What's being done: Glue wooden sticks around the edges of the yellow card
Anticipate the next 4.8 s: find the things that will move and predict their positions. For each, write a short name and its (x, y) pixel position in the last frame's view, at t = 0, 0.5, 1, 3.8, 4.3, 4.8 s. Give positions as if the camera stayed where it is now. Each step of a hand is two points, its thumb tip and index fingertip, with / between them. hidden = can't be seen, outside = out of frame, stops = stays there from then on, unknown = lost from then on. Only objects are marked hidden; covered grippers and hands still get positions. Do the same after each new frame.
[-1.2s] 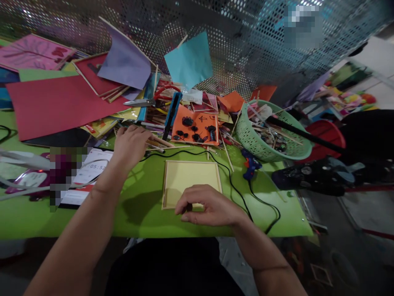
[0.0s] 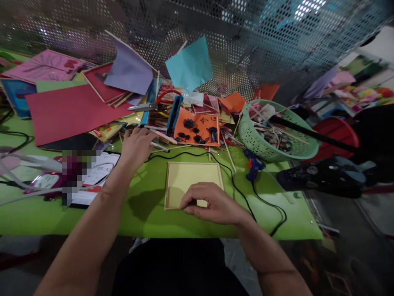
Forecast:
white marker pen: hidden hidden hidden (171, 138) (166, 134) (139, 117)
left hand: (150, 145)/(157, 140) (152, 146)/(156, 142) (154, 147)/(160, 143) (170, 145)/(171, 144) (163, 143)/(164, 138) (141, 125)/(139, 121)
right hand: (184, 211)/(182, 213) (187, 204)/(186, 207) (187, 200)/(186, 202) unknown

